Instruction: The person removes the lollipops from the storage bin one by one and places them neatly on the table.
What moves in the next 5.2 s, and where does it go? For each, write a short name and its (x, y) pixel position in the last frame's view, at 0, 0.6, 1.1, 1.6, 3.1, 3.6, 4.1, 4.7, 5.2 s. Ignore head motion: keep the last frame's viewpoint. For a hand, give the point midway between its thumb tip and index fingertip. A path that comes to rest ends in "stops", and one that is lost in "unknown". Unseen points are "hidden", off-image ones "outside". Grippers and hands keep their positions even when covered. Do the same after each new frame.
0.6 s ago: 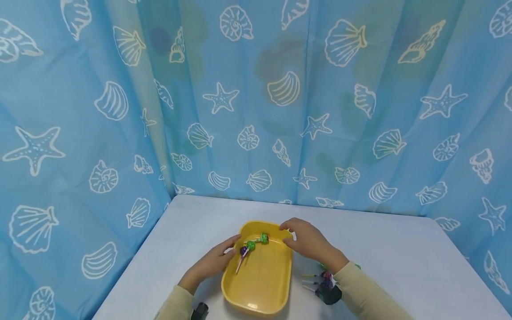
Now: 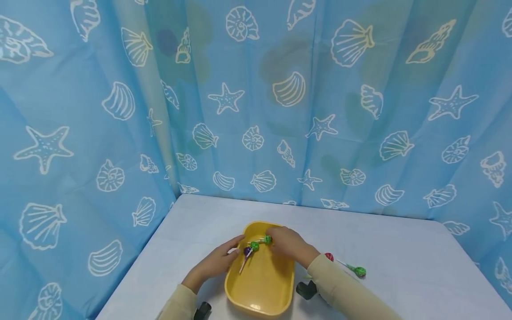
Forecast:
green lollipop: (267, 240) (268, 243) (267, 244) (271, 244) (300, 246) (321, 252) (335, 262) (357, 275) (361, 281)
right hand: (273, 241) (273, 242) (272, 243) (273, 244) (303, 245) (322, 250) (335, 259) (355, 271) (360, 276)

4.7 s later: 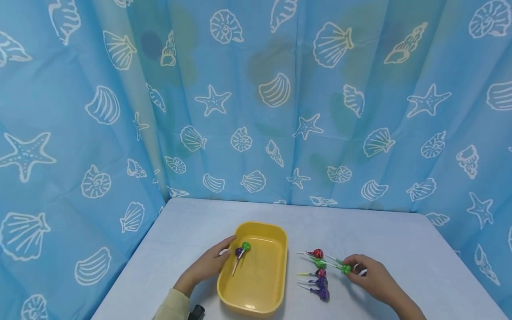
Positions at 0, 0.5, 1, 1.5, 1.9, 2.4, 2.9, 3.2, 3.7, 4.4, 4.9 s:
right hand: (344, 265) (349, 270) (349, 271) (352, 269) (347, 265) (333, 255) (314, 245) (300, 238) (276, 236) (257, 243) (251, 244)

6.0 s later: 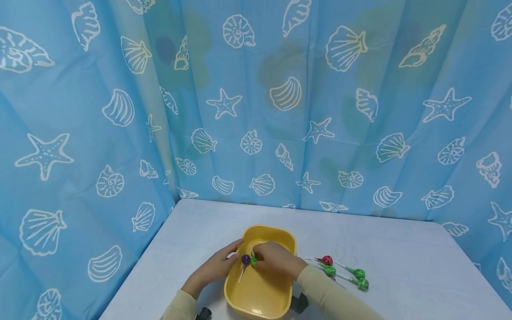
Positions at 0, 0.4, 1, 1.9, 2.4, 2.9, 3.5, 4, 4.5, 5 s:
green lollipop: (254, 260) (257, 258) (263, 250) (285, 253) (302, 255) (322, 262) (338, 273) (353, 282) (360, 288) (362, 292)
right hand: (258, 260) (259, 256) (267, 249) (287, 250) (303, 252) (322, 259) (335, 269) (349, 276) (354, 283) (358, 288)

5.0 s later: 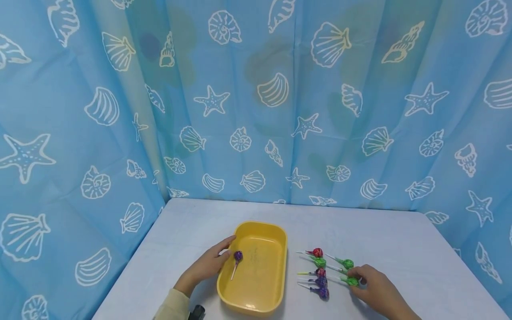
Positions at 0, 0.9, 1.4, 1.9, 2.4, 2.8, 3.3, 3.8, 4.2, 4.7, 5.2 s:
right hand: (347, 278) (347, 274) (327, 260) (303, 253) (282, 249) (268, 251) (253, 249) (244, 249) stops

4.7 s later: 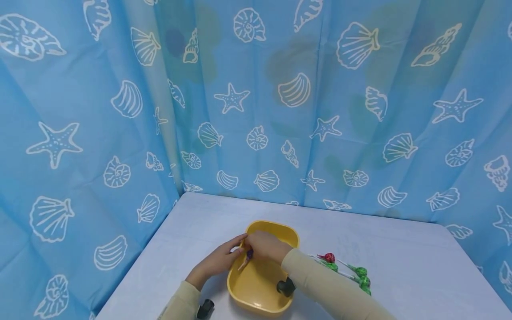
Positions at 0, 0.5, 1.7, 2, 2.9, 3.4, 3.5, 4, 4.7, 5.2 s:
purple lollipop: (250, 255) (251, 253) (278, 240) (286, 240) (323, 251) (351, 270) (355, 273) (366, 289) (366, 302) (366, 304)
right hand: (254, 250) (256, 250) (281, 240) (288, 239) (324, 247) (350, 265) (354, 269) (365, 283) (364, 298) (363, 299)

